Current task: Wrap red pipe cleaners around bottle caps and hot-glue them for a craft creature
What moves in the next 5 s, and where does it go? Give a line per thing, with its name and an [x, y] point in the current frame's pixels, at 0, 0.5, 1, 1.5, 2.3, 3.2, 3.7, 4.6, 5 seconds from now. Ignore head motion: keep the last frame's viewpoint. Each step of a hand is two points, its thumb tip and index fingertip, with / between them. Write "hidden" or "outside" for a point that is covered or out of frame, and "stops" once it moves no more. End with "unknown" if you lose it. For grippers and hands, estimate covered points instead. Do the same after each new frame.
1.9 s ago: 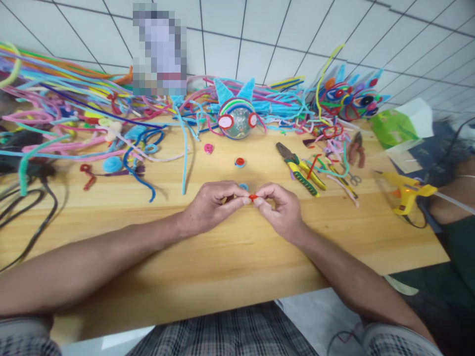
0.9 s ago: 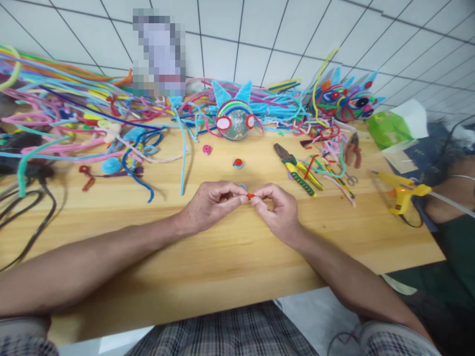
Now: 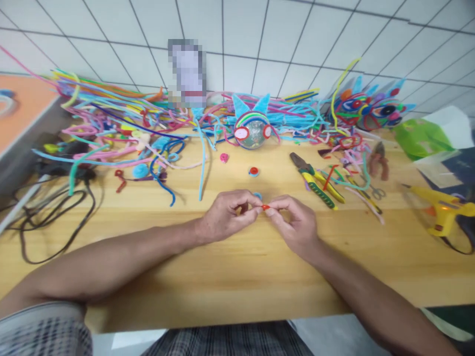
small red pipe cleaner coil: [266, 207] [264, 205] [263, 203] [260, 197] [258, 193] stops
left hand: [260, 209]/[261, 211] [262, 208]/[260, 210] [259, 205]/[256, 207] [257, 201]/[254, 203] [257, 195]/[254, 197] stops
right hand: [266, 207]/[265, 211] [265, 206]/[263, 210] [272, 201]/[274, 211] [272, 200]/[270, 202] [280, 190]/[279, 189] [277, 188]/[280, 196] [237, 284]/[247, 290] [249, 226]/[266, 236] [253, 215]/[265, 232]

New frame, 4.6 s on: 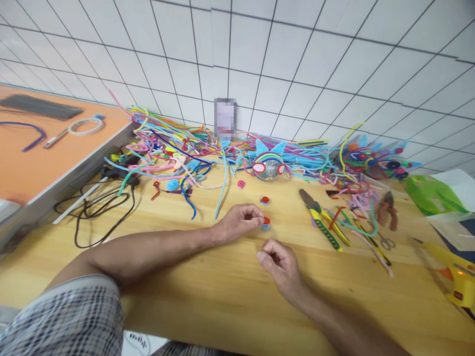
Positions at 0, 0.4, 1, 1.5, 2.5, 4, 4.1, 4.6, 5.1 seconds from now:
small red pipe cleaner coil: [266, 221] [266, 220] [266, 219] [269, 226] [268, 227] [269, 230] [272, 231] [271, 230] [269, 227]
left hand: [269, 223]/[261, 223] [265, 221]/[262, 222] [265, 222]/[263, 223] [265, 227]/[264, 229] [267, 230]/[263, 230] [271, 234]/[269, 232] [271, 234]/[268, 234] [267, 233]/[265, 235] [268, 230]/[264, 231]
right hand: [257, 250]/[270, 264] [261, 241]/[270, 259] [282, 228]/[285, 228] [271, 233]/[273, 225] [304, 218]/[302, 228] [266, 233]/[274, 233] [265, 232]/[274, 233] [271, 233]/[272, 233] [270, 233]/[272, 231]

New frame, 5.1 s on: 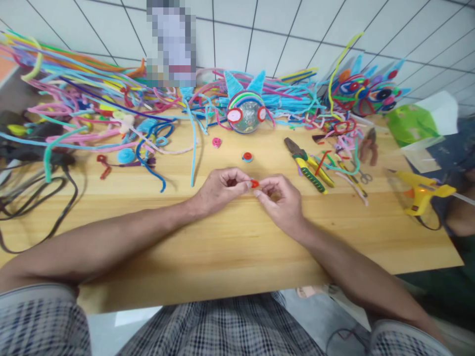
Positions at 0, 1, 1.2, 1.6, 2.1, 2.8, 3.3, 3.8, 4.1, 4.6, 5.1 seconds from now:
small red pipe cleaner coil: [255, 184] [257, 186] [257, 187] [257, 185] [258, 189] [259, 191] [260, 195] stops
left hand: [253, 187]/[250, 189] [256, 190]/[252, 190] [256, 190]/[252, 190] [256, 188]/[252, 191] [255, 191]/[256, 193] [257, 195]/[258, 194] [255, 197]/[260, 198] stops
right hand: [256, 190]/[258, 188] [256, 189]/[257, 185] [257, 189]/[257, 185] [261, 188]/[259, 190] [262, 189]/[261, 195] stops

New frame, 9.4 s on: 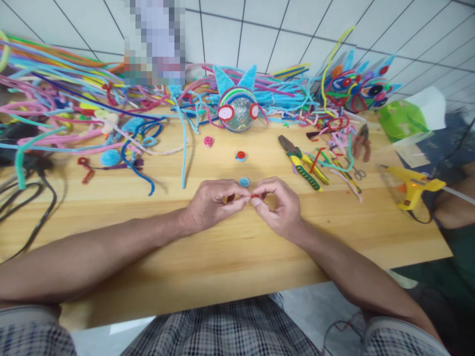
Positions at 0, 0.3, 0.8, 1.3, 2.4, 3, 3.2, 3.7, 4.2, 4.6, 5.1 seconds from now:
small red pipe cleaner coil: [255, 196] [255, 196] [255, 196] [253, 195] [252, 188] [250, 191] [250, 194] [251, 193] [257, 180] [252, 183] [245, 181]
left hand: [247, 198]/[251, 201] [247, 198]/[252, 201] [249, 198]/[252, 200] [248, 198]/[252, 200] [251, 189]/[247, 190] [249, 189]/[248, 193] [249, 191]/[249, 194] [253, 194]/[249, 195] [240, 179]/[244, 178] [240, 183]/[243, 182] [233, 185]/[240, 181]
right hand: [254, 197]/[254, 197] [253, 197]/[253, 196] [255, 197]/[255, 198] [255, 196]/[255, 198] [253, 191]/[254, 190] [253, 193]/[252, 186] [253, 194]/[250, 190] [254, 194]/[250, 189] [258, 183]/[258, 180] [254, 183]/[254, 180] [248, 182]/[245, 180]

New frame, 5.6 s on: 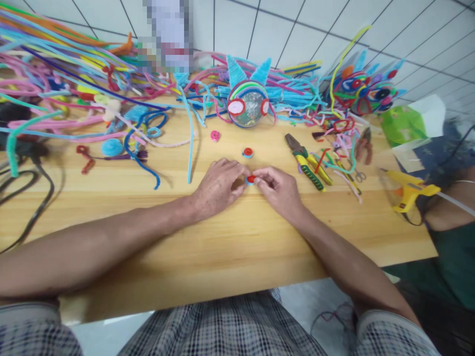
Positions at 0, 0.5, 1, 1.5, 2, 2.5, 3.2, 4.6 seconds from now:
small red pipe cleaner coil: [251, 179] [250, 180] [249, 181] [251, 180] [250, 181] [250, 182] [251, 180] [253, 190]
left hand: [241, 183]/[249, 179] [244, 183]/[248, 178] [244, 183]/[247, 179] [244, 184]/[247, 178] [244, 183]/[248, 180] [245, 183]/[249, 180] [244, 182]/[247, 177] [261, 272]/[275, 223]
right hand: [256, 180]/[250, 177] [255, 182]/[249, 180] [255, 183]/[248, 181] [258, 184]/[251, 178] [257, 184]/[249, 181] [255, 184]/[248, 181] [255, 185]/[249, 179] [215, 213]/[212, 208]

